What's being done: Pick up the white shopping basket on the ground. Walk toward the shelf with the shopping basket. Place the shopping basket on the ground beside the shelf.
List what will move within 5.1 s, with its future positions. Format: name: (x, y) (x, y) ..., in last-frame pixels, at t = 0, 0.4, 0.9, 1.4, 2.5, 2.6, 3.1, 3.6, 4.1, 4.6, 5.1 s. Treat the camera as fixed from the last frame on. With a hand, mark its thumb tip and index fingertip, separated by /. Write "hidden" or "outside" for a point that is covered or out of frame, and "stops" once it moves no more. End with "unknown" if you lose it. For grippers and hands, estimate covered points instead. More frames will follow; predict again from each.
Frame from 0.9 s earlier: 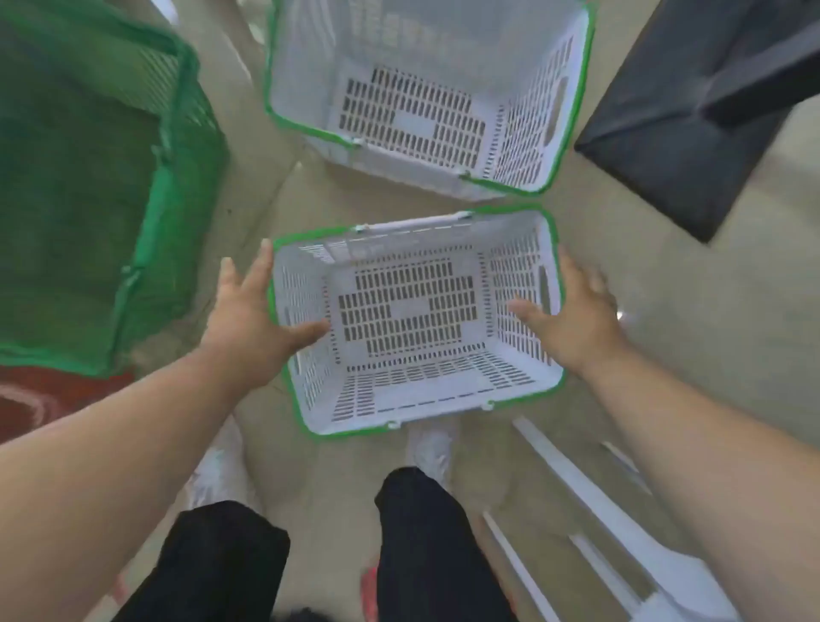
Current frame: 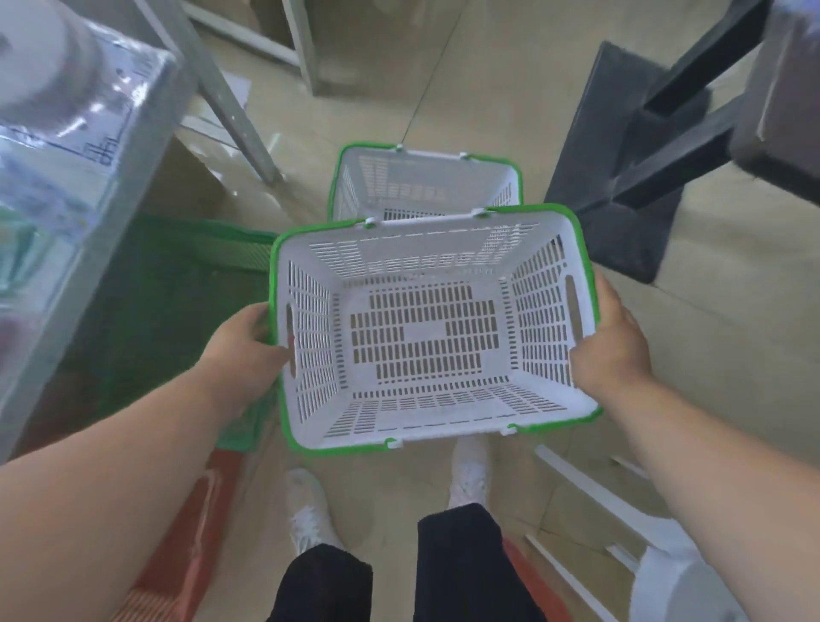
white shopping basket with green rim: (433, 330) (420, 198) (420, 198) (419, 218) (142, 325) (138, 334) (200, 347) (182, 351) (144, 356) (176, 371) (234, 358)
left hand: (289, 360)/(287, 315) (264, 186)/(261, 136) (313, 191)/(319, 168) (332, 238)/(322, 229) (117, 489)/(81, 473) (130, 490)/(99, 484) (167, 499)/(160, 474) (142, 500)/(122, 486) (130, 503)/(111, 501) (172, 516)/(153, 511) (219, 464)/(199, 479)
right hand: (569, 339)/(591, 276) (559, 242)/(579, 190) (527, 229)/(531, 187) (511, 240)/(521, 203) (234, 189)/(222, 161) (213, 192)/(197, 168) (257, 220)/(243, 203) (252, 215)/(233, 190) (190, 213)/(172, 206) (228, 239)/(209, 212) (271, 256)/(265, 240)

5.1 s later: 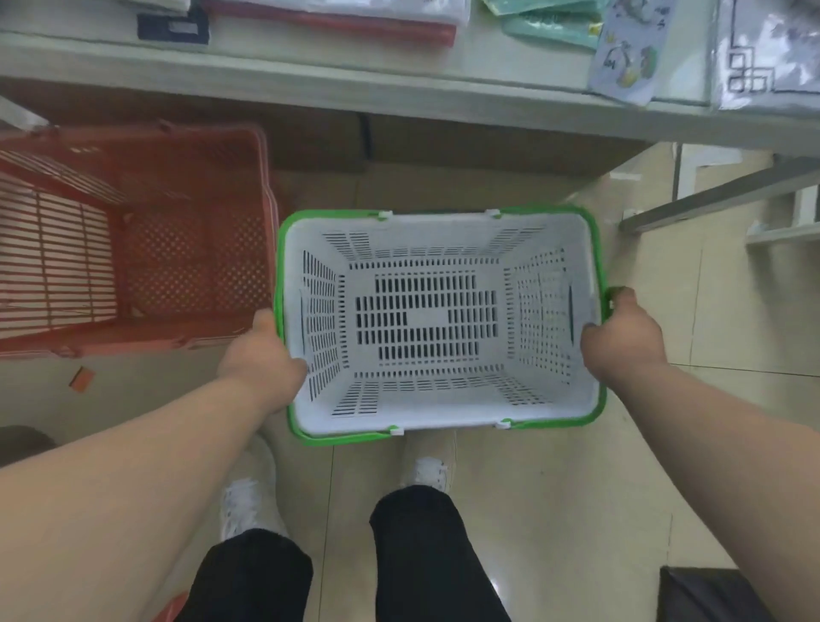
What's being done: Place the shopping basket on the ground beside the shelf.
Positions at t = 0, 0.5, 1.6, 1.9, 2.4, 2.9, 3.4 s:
white shopping basket with green rim: (439, 322) (449, 332) outside outside (35, 298) (78, 318) outside
left hand: (300, 362)/(272, 338) (302, 366)/(283, 344) outside outside outside outside outside
right hand: (593, 326)/(605, 305) (606, 338)/(601, 333) (146, 213)/(138, 192) (166, 241)/(173, 220) (212, 286)/(205, 274) (214, 308)/(245, 285) (22, 211)/(36, 179)

